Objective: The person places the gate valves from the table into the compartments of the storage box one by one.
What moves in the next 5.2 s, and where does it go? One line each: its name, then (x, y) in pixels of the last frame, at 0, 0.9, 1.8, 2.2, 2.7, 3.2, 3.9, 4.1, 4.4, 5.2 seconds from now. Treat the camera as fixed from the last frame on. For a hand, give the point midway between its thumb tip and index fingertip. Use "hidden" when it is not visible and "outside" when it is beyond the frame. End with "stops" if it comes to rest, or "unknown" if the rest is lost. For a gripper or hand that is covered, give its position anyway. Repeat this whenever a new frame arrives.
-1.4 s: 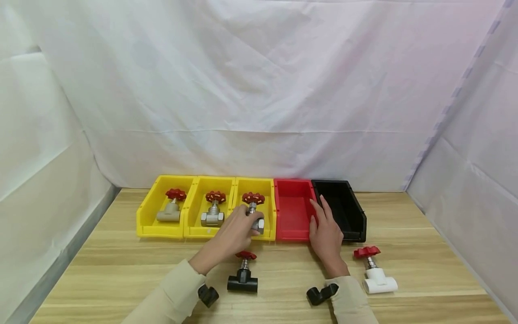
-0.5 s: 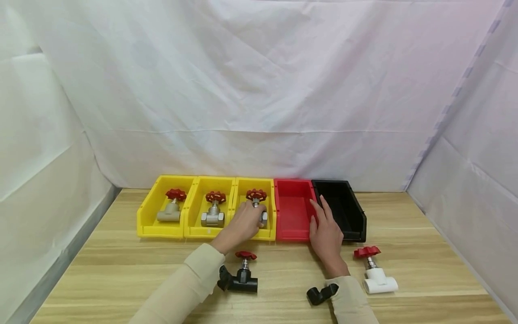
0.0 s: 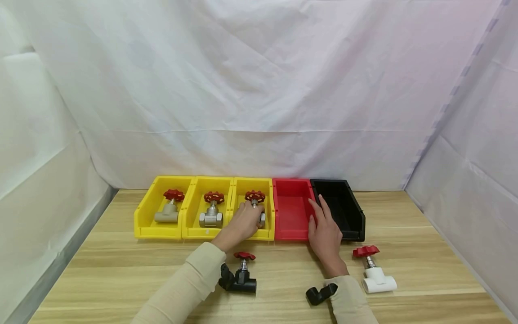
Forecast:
left hand: (260, 220) (259, 218) (253, 212) (239, 220) stops
right hand: (311, 209) (311, 209) (311, 209) (311, 209) (310, 209) (313, 206) (273, 224) (251, 250) (241, 269) (234, 292)

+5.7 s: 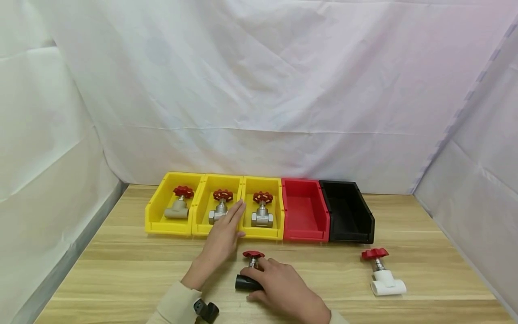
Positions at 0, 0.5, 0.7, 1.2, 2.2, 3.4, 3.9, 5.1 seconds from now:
black gate valve with red handwheel: (252, 272) (253, 271) (254, 272) (254, 270) (254, 266) (273, 238) (280, 226) (299, 203)
right hand: (242, 289) (244, 288) (243, 289) (244, 288) (247, 284) (266, 254) (274, 241) (292, 215)

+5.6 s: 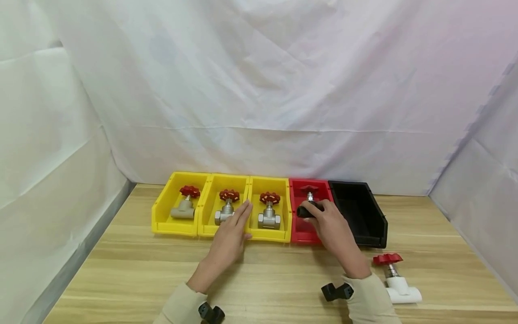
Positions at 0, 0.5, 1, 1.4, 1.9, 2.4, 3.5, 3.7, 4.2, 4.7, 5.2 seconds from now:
black gate valve with red handwheel: (311, 202) (311, 204) (308, 207) (306, 210) (305, 213) stops
right hand: (304, 214) (306, 216) (302, 218) (300, 219) (299, 221) (299, 223) (301, 225) (304, 229) (319, 242) (345, 261) (367, 280)

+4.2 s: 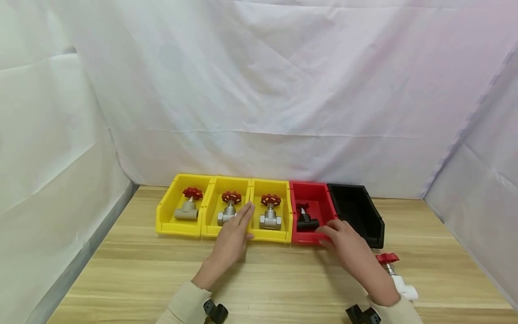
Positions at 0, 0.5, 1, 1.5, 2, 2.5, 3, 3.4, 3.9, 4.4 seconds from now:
right hand: (319, 242) (344, 260) (365, 277) (375, 285) (380, 290) (383, 299) (384, 300) (385, 300) (384, 298) (383, 295)

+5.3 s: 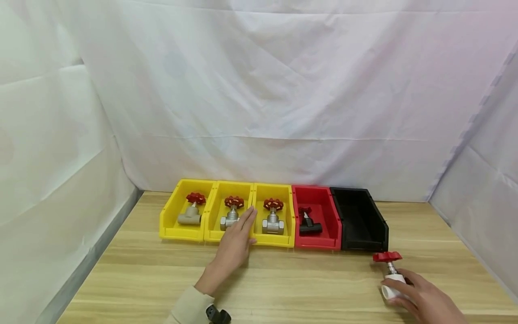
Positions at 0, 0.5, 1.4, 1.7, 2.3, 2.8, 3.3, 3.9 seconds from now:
white gate valve with red handwheel: (394, 275) (392, 268) (381, 243) (376, 235) (369, 226) (361, 221) (356, 217) (353, 219)
right hand: (386, 297) (384, 288) (378, 262) (374, 252) (367, 241) (358, 236) (352, 231) (349, 231)

